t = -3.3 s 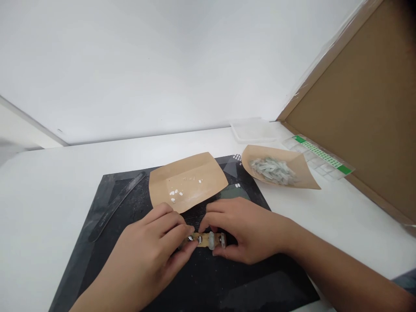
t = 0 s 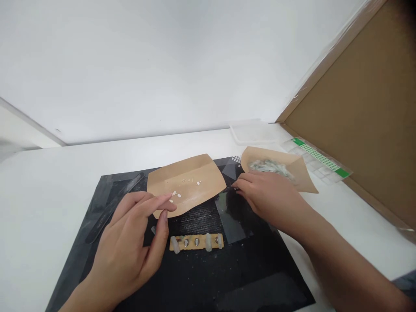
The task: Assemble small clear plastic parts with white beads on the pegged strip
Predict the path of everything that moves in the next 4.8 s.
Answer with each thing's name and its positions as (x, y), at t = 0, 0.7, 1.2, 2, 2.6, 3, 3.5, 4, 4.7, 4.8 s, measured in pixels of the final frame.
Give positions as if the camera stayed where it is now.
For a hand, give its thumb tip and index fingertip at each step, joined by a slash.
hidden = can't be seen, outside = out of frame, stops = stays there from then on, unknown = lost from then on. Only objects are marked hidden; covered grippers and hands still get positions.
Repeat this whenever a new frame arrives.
wooden strip with metal pegs: (196, 242) (196, 242) (196, 242) (193, 246) (192, 251) (193, 249) (193, 246) (196, 246) (194, 248) (190, 248)
clear sheet of white adhesive dots: (235, 210) (236, 212) (233, 207) (234, 207) (238, 200) (239, 194) (237, 189) stops
white adhesive dot: hidden hidden hidden hidden hidden (242, 163) (200, 217) (197, 236) (195, 242) (190, 247)
small metal peg: (186, 242) (186, 242) (186, 242) (182, 245) (181, 250) (182, 248) (183, 245) (185, 245) (189, 249) (187, 248)
left hand: (161, 214)/(171, 192) (151, 216)/(150, 197) (141, 211)/(145, 204) (186, 256)/(183, 245) (170, 221)/(177, 218) (180, 251)/(181, 242) (178, 253)/(175, 244) (183, 246)/(181, 247) (183, 251)/(189, 253) (183, 250)/(189, 252)

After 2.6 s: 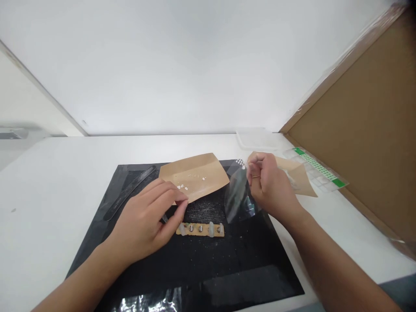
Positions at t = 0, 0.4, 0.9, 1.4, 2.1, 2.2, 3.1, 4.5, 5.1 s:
clear sheet of white adhesive dots: (240, 196) (241, 191) (240, 186) stops
white adhesive dot: hidden (246, 164) (208, 205) (203, 222) (201, 226) (197, 230) (193, 232) stops
left hand: (183, 204)/(189, 202) (188, 231)/(190, 224) (185, 235)/(183, 228) (189, 230)/(188, 231) (190, 233)/(195, 235) (190, 233)/(195, 235) (190, 232)/(193, 236) stops
right hand: (249, 165)/(249, 166) (251, 163)/(249, 168) (213, 204)/(215, 208) (210, 223)/(208, 224) (209, 226)/(208, 227) (206, 229)/(205, 231) (197, 229)/(202, 236) stops

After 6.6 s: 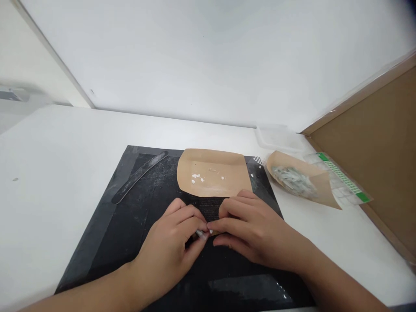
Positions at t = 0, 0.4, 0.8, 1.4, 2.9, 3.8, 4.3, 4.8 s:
clear sheet of white adhesive dots: (259, 185) (259, 185) (259, 185) (266, 200) (261, 197) (260, 186) stops
left hand: (204, 230)/(209, 236) (204, 230)/(210, 234) (202, 231)/(210, 234) (203, 231)/(210, 234) (204, 233)/(211, 235) (217, 234)/(221, 229) (217, 228)/(221, 231) (217, 229)/(219, 232)
right hand: (216, 237)/(213, 228) (251, 185)/(245, 184) (258, 175)/(258, 175) (257, 175)/(259, 178) (265, 167)/(263, 171) (232, 224)/(234, 228) (227, 222)/(233, 231) (225, 224)/(231, 233)

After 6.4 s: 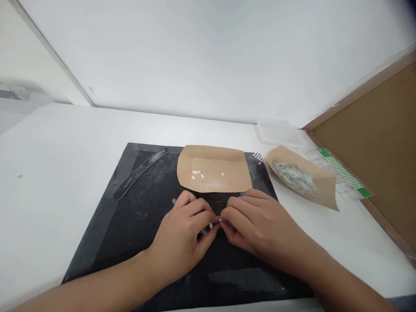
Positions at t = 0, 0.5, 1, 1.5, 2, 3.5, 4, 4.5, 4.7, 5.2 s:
left hand: (216, 223)/(220, 226) (216, 223)/(219, 226) (216, 223)/(219, 227) (217, 223)/(221, 227) (215, 222)/(219, 229) (209, 224)/(213, 227) (205, 226)/(211, 224) (202, 227)/(211, 227) (201, 226)/(210, 223) (199, 225)/(208, 224)
right hand: (226, 215)/(231, 226) (226, 219)/(231, 227) (223, 226)/(235, 231) (226, 228)/(231, 223) (221, 224)/(229, 223) (220, 223)/(228, 228) (216, 231)/(222, 226) (213, 228)/(221, 230) (214, 228)/(219, 231) (214, 226)/(216, 229)

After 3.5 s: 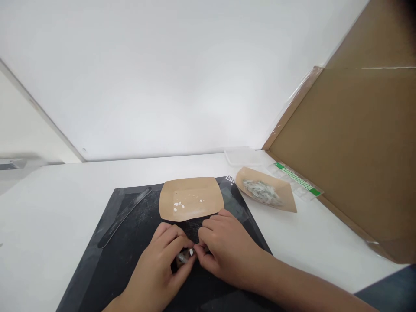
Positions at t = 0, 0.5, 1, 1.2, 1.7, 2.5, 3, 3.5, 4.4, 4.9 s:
white adhesive dot: (191, 251) (191, 251) (191, 250) (190, 250) (190, 250) (186, 239) (189, 231) (191, 234) hidden hidden
small metal peg: (191, 253) (191, 252) (191, 251) (190, 251) (190, 251) (188, 238) (191, 231) (191, 235) (186, 239) (184, 240)
left hand: (190, 250)/(193, 253) (186, 254)/(191, 249) (184, 255)/(191, 253) (183, 256)/(190, 249) (181, 255)/(188, 251) (191, 261)/(193, 244) (177, 241)/(182, 238) (169, 238)/(181, 219) (184, 246)/(192, 245) (180, 236)/(182, 235)
right hand: (199, 247)/(206, 250) (194, 255)/(200, 249) (192, 253)/(199, 253) (193, 253)/(198, 255) (194, 251)/(196, 254) (197, 235)/(199, 239) (201, 228)/(204, 233) (194, 234)/(197, 237) (190, 245)/(195, 245) (183, 250)/(185, 240)

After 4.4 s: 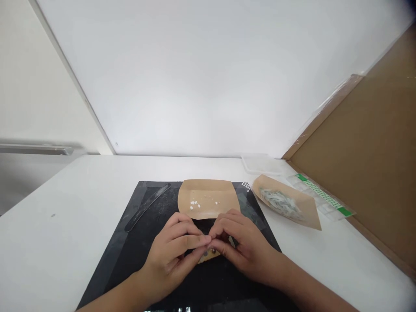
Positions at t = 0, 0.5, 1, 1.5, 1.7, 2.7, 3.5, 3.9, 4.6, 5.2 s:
small metal peg: (205, 237) (203, 238) (202, 238) (201, 230) (202, 232) (202, 239) (204, 248) (203, 242) (204, 234) (200, 234)
left hand: (204, 244)/(213, 243) (199, 233)/(201, 233) (198, 232)/(197, 231) (198, 233)/(199, 235) (200, 235)/(201, 237) (199, 238)/(201, 243) (197, 250)/(200, 252) (196, 245)/(202, 246) (198, 239)/(207, 234) (194, 235)/(202, 233)
right hand: (209, 243)/(214, 245) (202, 247)/(205, 238) (199, 240)/(203, 237) (207, 232)/(205, 234) (209, 232)/(207, 235) (210, 243)/(211, 255) (206, 253)/(207, 244) (208, 242)/(206, 243) (211, 233)/(207, 236) (206, 236)/(204, 238)

